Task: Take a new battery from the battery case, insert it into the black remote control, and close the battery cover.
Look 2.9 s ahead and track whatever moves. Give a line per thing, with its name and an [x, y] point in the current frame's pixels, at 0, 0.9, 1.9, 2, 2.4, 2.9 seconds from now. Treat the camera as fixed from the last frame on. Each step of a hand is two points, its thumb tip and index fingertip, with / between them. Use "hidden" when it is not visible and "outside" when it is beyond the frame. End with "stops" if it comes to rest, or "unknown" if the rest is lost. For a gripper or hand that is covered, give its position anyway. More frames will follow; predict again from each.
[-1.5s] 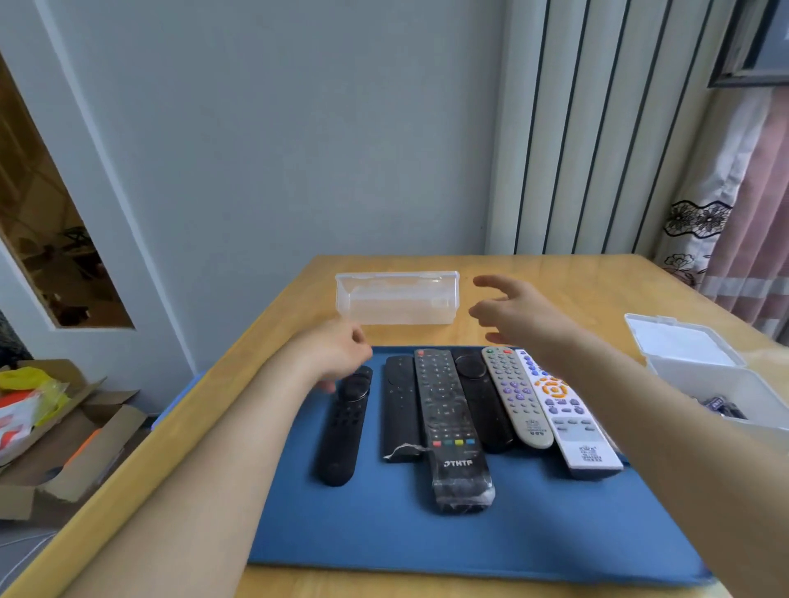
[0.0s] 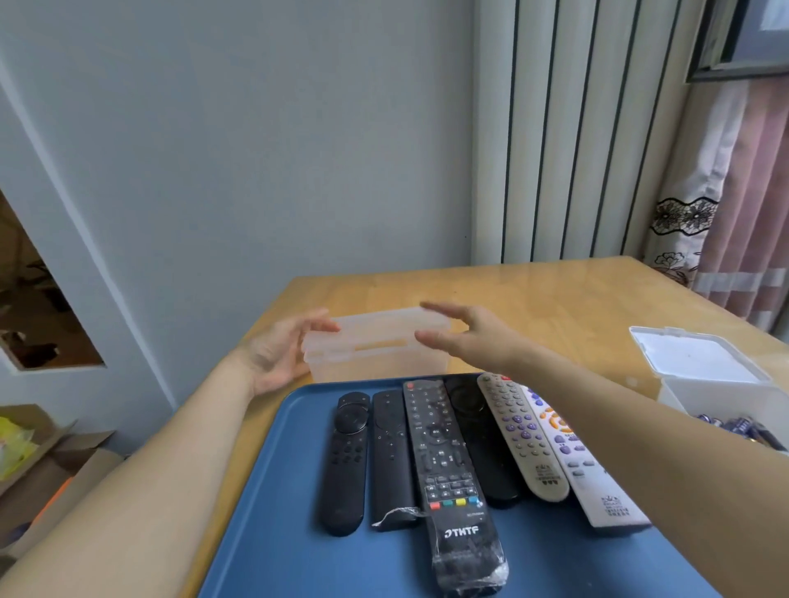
clear plastic box with lid: [376, 346] [391, 351] stops
white battery case with hinged lid: [725, 402] [725, 402] [763, 434] [771, 446] [765, 452] [700, 408]
left hand: [336, 310]/[344, 332] [344, 381]/[351, 332] [744, 348]/[733, 331] [765, 369]/[742, 392] [758, 446]/[735, 416] [665, 408]/[702, 398]
right hand: [413, 338]/[417, 298] [456, 350]/[441, 305] outside/[771, 336] outside/[753, 366] [736, 472]/[713, 400] [686, 391]/[678, 370]

